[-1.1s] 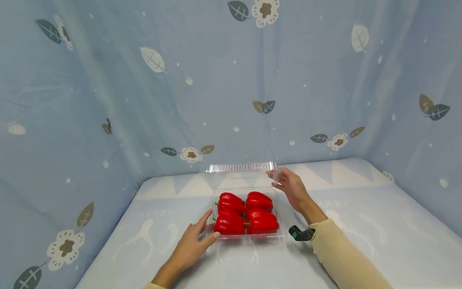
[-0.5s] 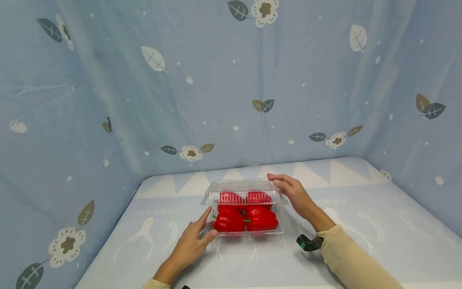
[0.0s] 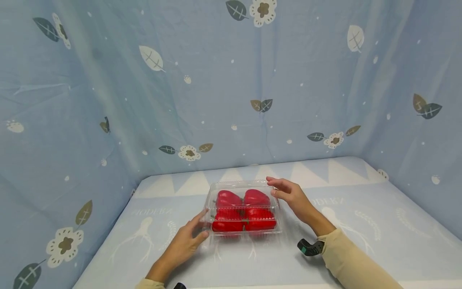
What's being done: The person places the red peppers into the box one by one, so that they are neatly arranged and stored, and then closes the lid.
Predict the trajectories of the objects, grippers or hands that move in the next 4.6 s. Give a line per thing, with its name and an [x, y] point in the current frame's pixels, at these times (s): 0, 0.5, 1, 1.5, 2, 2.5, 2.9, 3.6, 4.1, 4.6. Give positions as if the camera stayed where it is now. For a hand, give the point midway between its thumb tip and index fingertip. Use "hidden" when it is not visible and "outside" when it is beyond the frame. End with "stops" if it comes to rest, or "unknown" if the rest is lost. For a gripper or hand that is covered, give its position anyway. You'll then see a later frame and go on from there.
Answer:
right hand: [267, 188] [268, 191] [267, 193] [269, 191] [277, 196] [276, 204] [277, 208] [276, 212] stops

